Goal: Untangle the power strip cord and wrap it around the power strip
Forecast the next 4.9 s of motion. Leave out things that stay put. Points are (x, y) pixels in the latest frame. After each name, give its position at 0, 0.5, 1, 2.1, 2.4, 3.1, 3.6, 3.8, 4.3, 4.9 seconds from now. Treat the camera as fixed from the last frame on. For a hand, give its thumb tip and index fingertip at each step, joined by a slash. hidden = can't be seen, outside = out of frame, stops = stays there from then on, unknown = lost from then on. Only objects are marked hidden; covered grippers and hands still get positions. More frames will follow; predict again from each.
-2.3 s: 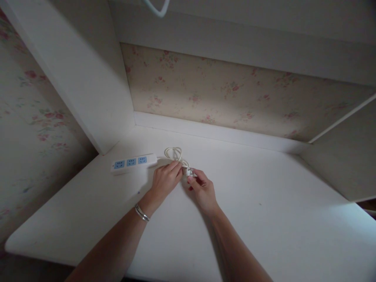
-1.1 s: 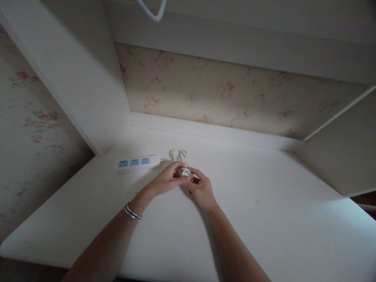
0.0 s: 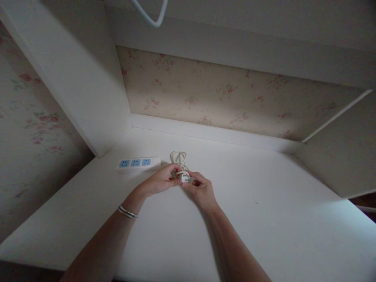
white power strip with cord: (139, 163) (139, 163) (141, 162) (145, 158) (149, 157) (156, 153) stops
right hand: (183, 184)/(184, 173) (185, 180)/(185, 173) (185, 179)/(187, 173) (181, 183)/(186, 182) (185, 181)/(186, 179) (186, 179)/(189, 176) (191, 175)/(188, 174) (192, 175)/(189, 174) (190, 177)/(186, 177) (190, 179)/(187, 178)

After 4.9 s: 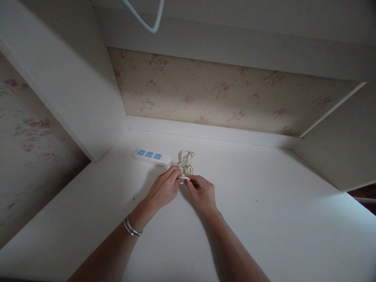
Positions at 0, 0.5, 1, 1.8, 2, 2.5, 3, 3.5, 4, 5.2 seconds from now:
left hand: (182, 178)/(183, 179) (188, 187)/(187, 177) (179, 178)/(183, 176) (183, 180)/(190, 177) (185, 181)/(190, 179) (189, 185)/(189, 183) (183, 182)/(184, 174) (180, 175)/(183, 174) (177, 179)/(183, 178) (185, 179)/(186, 174)
right hand: (189, 180)/(186, 180) (192, 178)/(190, 177) (186, 181)/(186, 175) (191, 174)/(197, 166) (196, 171)/(195, 168) (203, 168)/(201, 164) (199, 170)/(196, 165) (188, 178)/(189, 168) (195, 172)/(194, 169) (201, 168)/(201, 168)

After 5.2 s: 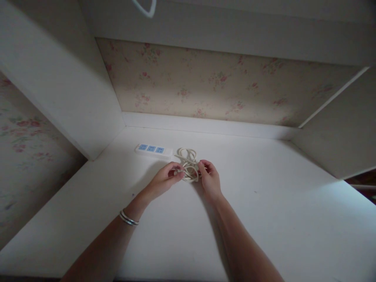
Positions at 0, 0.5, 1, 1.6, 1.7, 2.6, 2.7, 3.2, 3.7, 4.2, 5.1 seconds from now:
left hand: (184, 173)/(184, 168) (176, 163)/(176, 160) (179, 165)/(177, 163) (180, 167)/(179, 166) (181, 168)/(180, 168) (186, 175)/(188, 170) (186, 175)/(188, 168) (188, 182)/(189, 168) (186, 178)/(185, 167) (184, 174)/(183, 167) (184, 174)/(187, 169)
right hand: (200, 162)/(200, 162) (192, 176)/(195, 171) unknown

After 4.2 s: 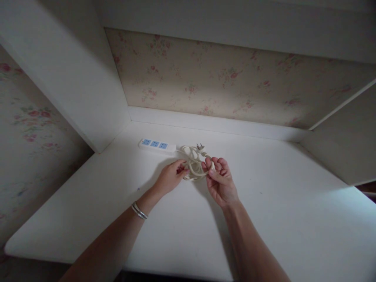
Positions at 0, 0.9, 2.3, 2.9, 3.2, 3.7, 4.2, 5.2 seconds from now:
left hand: (188, 171)/(188, 164) (189, 172)/(192, 167) (186, 169)/(187, 175) (186, 166)/(188, 168) (187, 177)/(192, 170) (184, 176)/(193, 170) (188, 176)/(194, 164) (190, 172)/(187, 171)
right hand: (210, 172)/(220, 161) (200, 173)/(200, 174) (211, 164)/(213, 161) (201, 171)/(195, 174) (215, 162)/(208, 160) (209, 171)/(205, 160) (212, 166)/(206, 160) (199, 178)/(191, 172)

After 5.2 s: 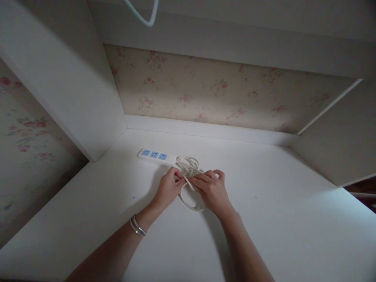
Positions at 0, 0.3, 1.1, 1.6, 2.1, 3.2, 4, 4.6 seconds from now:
left hand: (186, 178)/(183, 177) (186, 172)/(182, 178) (185, 174)/(189, 177) (181, 172)/(181, 174) (190, 191)/(187, 192) (170, 166)/(169, 173) (177, 172)/(174, 175) (183, 180)/(173, 176)
right hand: (194, 184)/(187, 178) (193, 187)/(192, 178) (192, 181)/(186, 172) (192, 194)/(190, 169) (209, 176)/(211, 176) (205, 172)/(203, 168) (205, 174)/(210, 166) (214, 177)/(212, 165)

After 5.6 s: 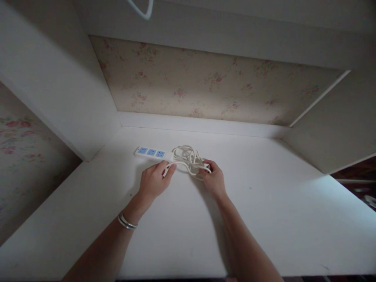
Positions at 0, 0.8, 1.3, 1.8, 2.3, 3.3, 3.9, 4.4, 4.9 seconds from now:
white power strip with cord: (154, 154) (149, 152) (148, 151) (148, 151) (149, 150) (145, 147) stops
left hand: (174, 167)/(169, 170) (178, 178)/(184, 168) (177, 179)/(184, 177) (187, 177)/(186, 179) (186, 176)/(183, 179) (165, 160)/(168, 165) (178, 167)/(176, 176) (174, 169)/(180, 166) (183, 171)/(179, 162)
right hand: (200, 169)/(202, 162) (196, 177)/(189, 164) (188, 176)/(189, 162) (186, 178)/(186, 160) unknown

